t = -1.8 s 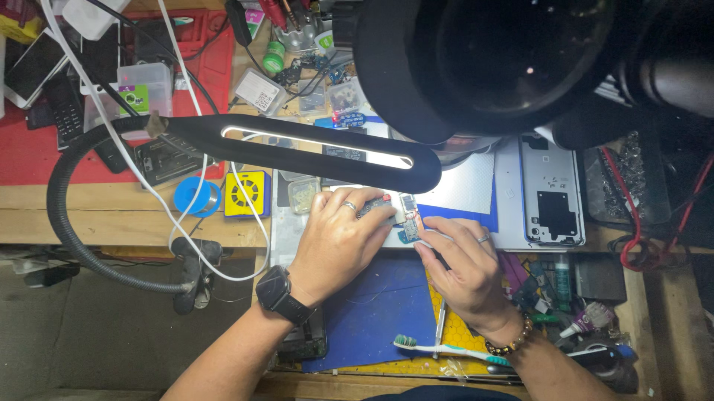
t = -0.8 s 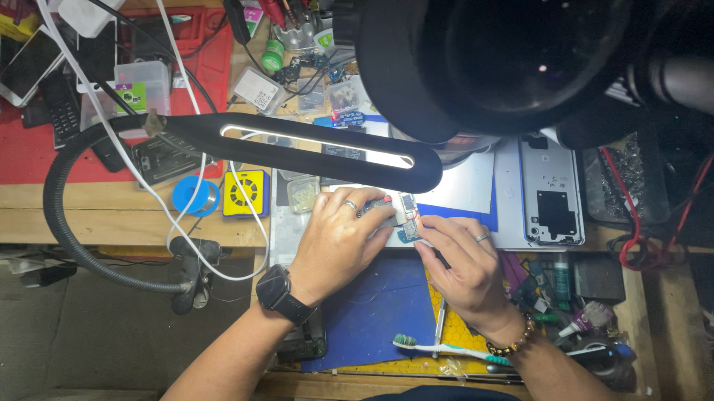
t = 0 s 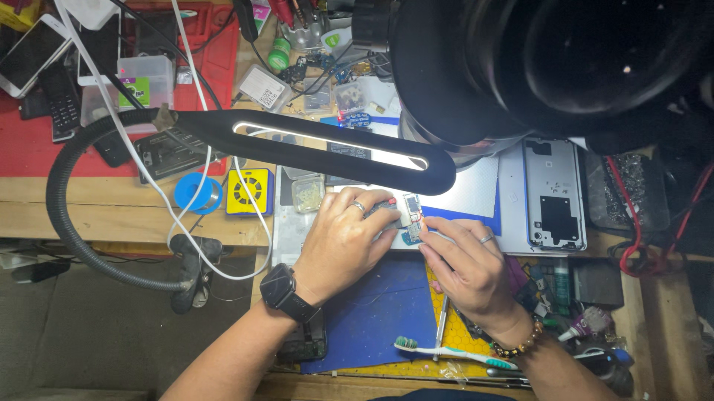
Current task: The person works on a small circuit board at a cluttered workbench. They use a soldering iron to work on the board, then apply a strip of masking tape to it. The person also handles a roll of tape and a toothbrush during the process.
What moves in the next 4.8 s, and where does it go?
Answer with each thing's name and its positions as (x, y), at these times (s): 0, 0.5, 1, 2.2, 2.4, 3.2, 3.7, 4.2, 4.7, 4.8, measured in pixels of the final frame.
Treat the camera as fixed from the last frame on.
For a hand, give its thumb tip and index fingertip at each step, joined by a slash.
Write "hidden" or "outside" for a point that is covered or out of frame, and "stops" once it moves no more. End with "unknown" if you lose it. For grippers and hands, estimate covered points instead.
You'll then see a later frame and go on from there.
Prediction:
small circuit board with attached red adapter: (409, 217) (410, 217) (411, 218) (411, 219) (411, 220) (412, 227) (413, 233) (415, 243) (403, 254) (402, 255)
left hand: (393, 231)/(396, 216) (395, 231)/(397, 216) (396, 232)/(395, 215) (398, 233)/(396, 218) (398, 234)/(395, 221) (402, 246)/(399, 229) (409, 254)/(403, 237) (401, 260)/(404, 247) (390, 264)/(387, 240) (389, 264)/(385, 242)
right hand: (424, 250)/(424, 234) (426, 250)/(424, 233) (427, 251)/(424, 233) (428, 252)/(425, 235) (426, 254)/(425, 235) (416, 256)/(432, 235) (418, 263)/(435, 246) (425, 275)/(443, 257) (418, 283)/(434, 265) (417, 283)/(433, 266)

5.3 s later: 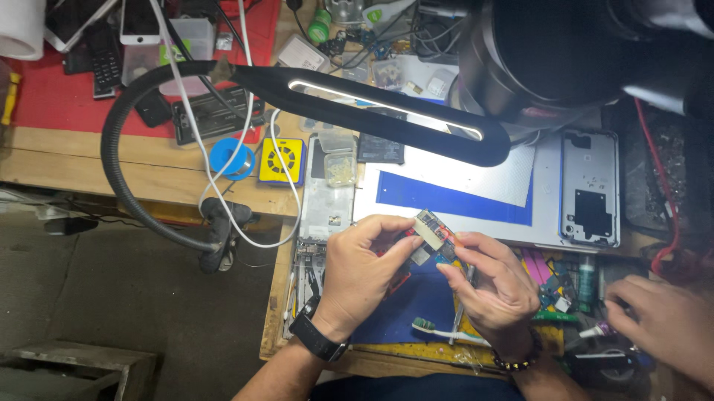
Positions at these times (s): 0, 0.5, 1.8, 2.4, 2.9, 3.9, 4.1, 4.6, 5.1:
small circuit board with attached red adapter: (427, 235) (426, 241) (425, 250) (418, 256) (429, 304) (404, 291) (394, 286) (384, 281) (383, 267)
left hand: (418, 240)/(417, 225) (415, 245)/(412, 230) (418, 256)/(416, 238) (416, 266)/(413, 249) (408, 310)/(410, 305) (400, 299)/(393, 283) (387, 289)/(382, 275) (377, 276)/(374, 262) (386, 254)/(379, 243)
right hand: (440, 266)/(459, 249) (440, 261)/(456, 219) (440, 259)/(446, 239) (436, 268)/(441, 248) (432, 304)/(437, 277) (412, 304)/(413, 284) (420, 308)/(425, 264) (624, 202)/(623, 197) outside

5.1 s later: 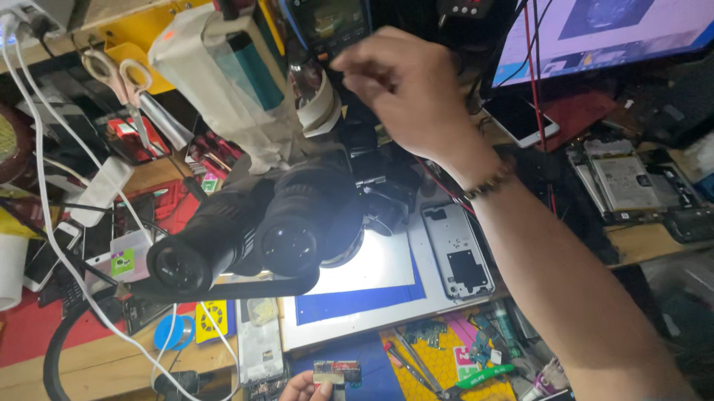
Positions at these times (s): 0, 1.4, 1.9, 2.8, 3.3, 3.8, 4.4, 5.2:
small circuit board with attached red adapter: (334, 380) (331, 380) (326, 383) (317, 392) (321, 384) (317, 379) (315, 382) outside
tape roll with red and green printed core: (316, 98) (313, 94) (302, 65) (427, 374) (443, 374) stops
thin cream masking tape roll: (322, 118) (322, 118) (322, 118) (322, 118) (322, 118) (320, 114) (328, 52) (395, 367)
left hand: (331, 366)/(324, 356) (329, 359)/(321, 350) (325, 367)/(319, 357) (307, 398)/(305, 383) (314, 381)/(309, 366) (316, 362)/(311, 350) (310, 376)/(305, 360) outside
right hand: (348, 83)/(339, 64) (315, 103)/(307, 81) (321, 74)/(316, 66) (464, 375)/(451, 365) (424, 195)/(422, 187) (312, 117)/(316, 116) (334, 67)/(349, 69) outside/(396, 390)

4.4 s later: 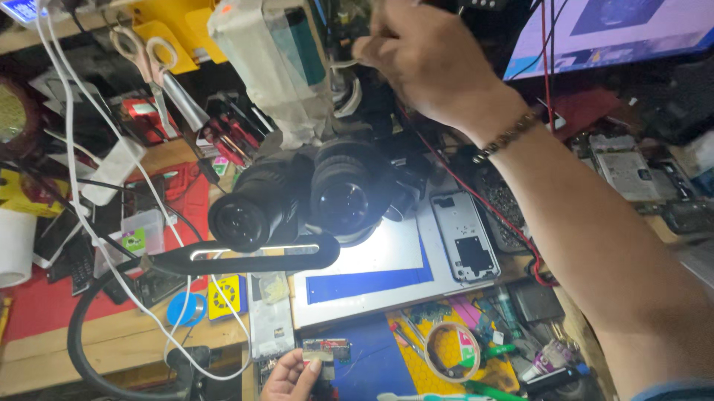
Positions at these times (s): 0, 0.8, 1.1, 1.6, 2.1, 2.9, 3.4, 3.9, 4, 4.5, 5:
small circuit board with attached red adapter: (324, 358) (380, 395) (376, 396) (355, 368) (359, 366) (354, 359) (349, 362) stops
thin cream masking tape roll: (359, 39) (402, 343) (386, 344) (405, 351) (406, 347) (405, 355) (400, 362) (400, 366) (399, 366) (400, 370) (390, 382)
left hand: (319, 352)/(314, 338) (358, 397)/(357, 383) (354, 398)/(353, 385) (337, 373)/(337, 362) (344, 366)/(340, 358) (344, 364)/(334, 357) (340, 365)/(332, 355) (342, 367)/(329, 356) (342, 366)/(329, 356) (342, 375)/(334, 363) outside/(357, 366)
right hand: (364, 54)/(378, 57) (413, 373)/(406, 362) (397, 378)/(395, 366) (409, 376)/(406, 365) (407, 374)/(409, 364) (406, 387)/(409, 378) (398, 396)/(402, 384) outside/(401, 391) outside/(401, 391) outside/(401, 393) outside

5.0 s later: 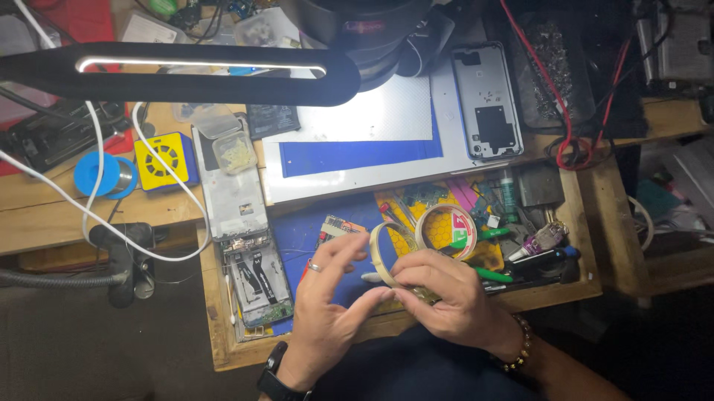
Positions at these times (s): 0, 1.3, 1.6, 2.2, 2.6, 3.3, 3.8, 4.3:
thin cream masking tape roll: (395, 254) (389, 298) (395, 293) (398, 267) (406, 280) (432, 331) (432, 322) (403, 301)
left hand: (386, 289)/(363, 236) (345, 288)/(337, 286) (333, 280)/(329, 281) (325, 345)/(318, 345) (322, 310)/(315, 308) (319, 270)/(323, 270) (317, 243)/(309, 228) (333, 237)/(315, 231)
right hand: (397, 293)/(400, 278) (383, 304)/(371, 272) (381, 299)/(378, 271) (387, 297)/(386, 221) (393, 300)/(386, 289) (380, 285)/(365, 290) (388, 262)/(377, 271) (372, 245)/(363, 251)

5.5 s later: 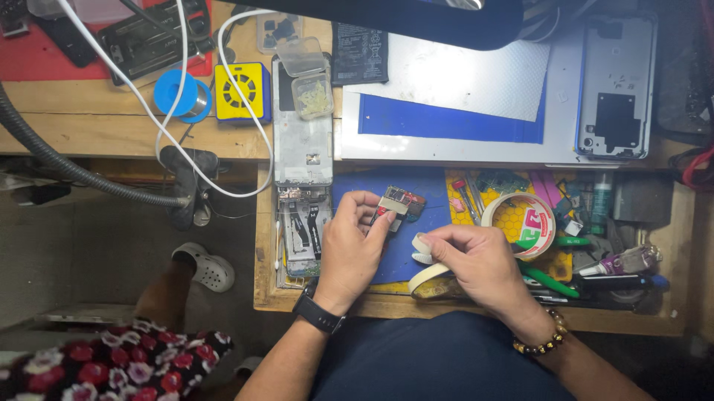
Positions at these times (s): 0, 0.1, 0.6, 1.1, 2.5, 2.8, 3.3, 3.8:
thin cream masking tape roll: (437, 281) (432, 277) (422, 259) (430, 262) (440, 261) stops
left hand: (391, 212)/(379, 201) (391, 213)/(380, 202) (398, 218)/(389, 205) (394, 218)/(385, 204) (401, 225)/(390, 208) stops
right hand: (427, 242)/(419, 242) (424, 241)/(417, 246) (419, 221)/(415, 230) (432, 226)/(428, 226) (445, 222)/(452, 209) stops

